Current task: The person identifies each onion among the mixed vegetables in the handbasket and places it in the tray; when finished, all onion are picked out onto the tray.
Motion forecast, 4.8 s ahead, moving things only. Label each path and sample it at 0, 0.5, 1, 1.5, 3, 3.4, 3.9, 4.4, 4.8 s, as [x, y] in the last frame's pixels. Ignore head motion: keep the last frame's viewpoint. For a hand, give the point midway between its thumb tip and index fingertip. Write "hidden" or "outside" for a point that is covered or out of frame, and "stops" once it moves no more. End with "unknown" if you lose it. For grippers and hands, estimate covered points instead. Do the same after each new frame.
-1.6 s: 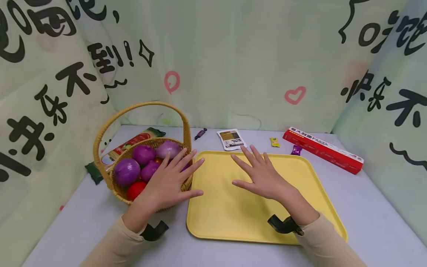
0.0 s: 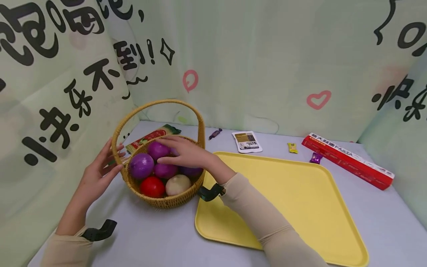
violet onion: [141, 166] [141, 166] [140, 168] [140, 167] [162, 151] [179, 144] [206, 137] [220, 140] [225, 149]
right hand: [165, 151] [142, 161] [142, 168] [142, 168] [164, 150] [181, 146] [208, 140] [223, 141] [227, 150]

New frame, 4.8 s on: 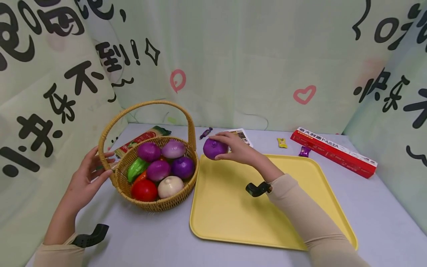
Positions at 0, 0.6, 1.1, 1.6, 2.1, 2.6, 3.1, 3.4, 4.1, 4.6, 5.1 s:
violet onion: [216, 148] [219, 156] [220, 161] stops
right hand: [218, 148] [223, 154] [224, 159] [225, 159] [229, 154] [226, 150] [213, 149] [203, 151] [171, 149] [160, 146] [156, 145]

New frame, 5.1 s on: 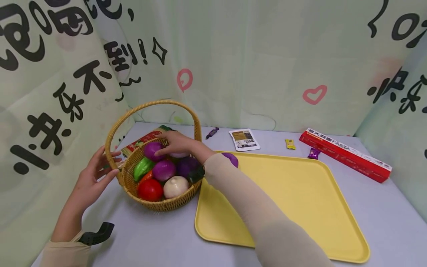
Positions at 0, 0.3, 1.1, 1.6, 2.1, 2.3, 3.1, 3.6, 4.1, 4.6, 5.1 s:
magenta onion: [155, 151] [154, 151] [148, 156] [147, 157] [151, 154] [154, 151] [177, 149] [193, 146] [205, 143] [218, 142] [232, 142]
right hand: [162, 145] [164, 149] [151, 156] [150, 157] [153, 154] [156, 151] [180, 150] [196, 146] [208, 143] [221, 142] [236, 141]

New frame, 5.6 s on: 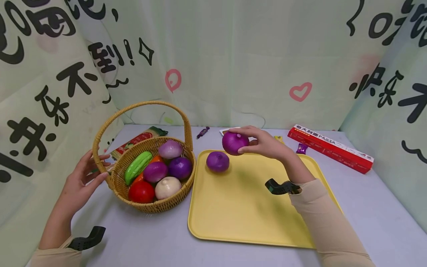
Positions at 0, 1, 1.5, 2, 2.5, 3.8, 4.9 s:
magenta onion: [236, 142] [254, 156] [256, 160] [257, 162] [259, 163] stops
right hand: [239, 142] [258, 153] [259, 157] [260, 159] [262, 159] [266, 144] [256, 138]

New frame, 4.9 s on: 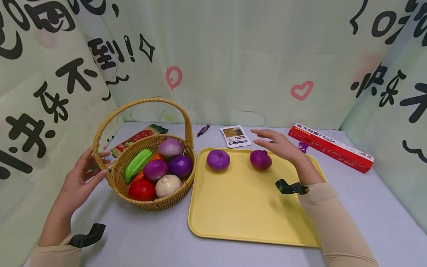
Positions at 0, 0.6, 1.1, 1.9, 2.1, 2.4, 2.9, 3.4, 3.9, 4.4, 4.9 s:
pale lilac onion: [170, 148] [170, 148] [170, 148] [170, 148] [170, 148] [170, 148] [170, 148] [169, 148] [165, 148] [156, 149] [152, 150]
right hand: [257, 137] [246, 135] [233, 135] [208, 137] [200, 138] [189, 140] [172, 140] [172, 139] [171, 145] [162, 143] [157, 146]

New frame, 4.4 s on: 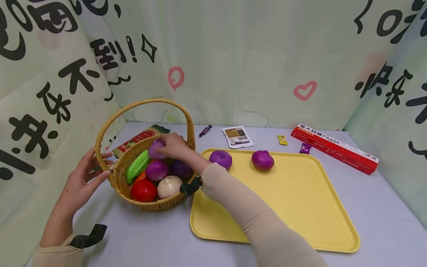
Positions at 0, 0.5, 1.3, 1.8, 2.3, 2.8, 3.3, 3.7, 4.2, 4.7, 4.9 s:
pale lilac onion: [158, 150] [154, 150] [147, 153] [145, 151] [149, 144] [152, 142] [159, 141] [165, 142] [177, 142] [195, 139] [202, 138]
right hand: [164, 143] [159, 146] [150, 150] [147, 150] [151, 142] [154, 141] [160, 140] [167, 142] [179, 142] [197, 139] [205, 138]

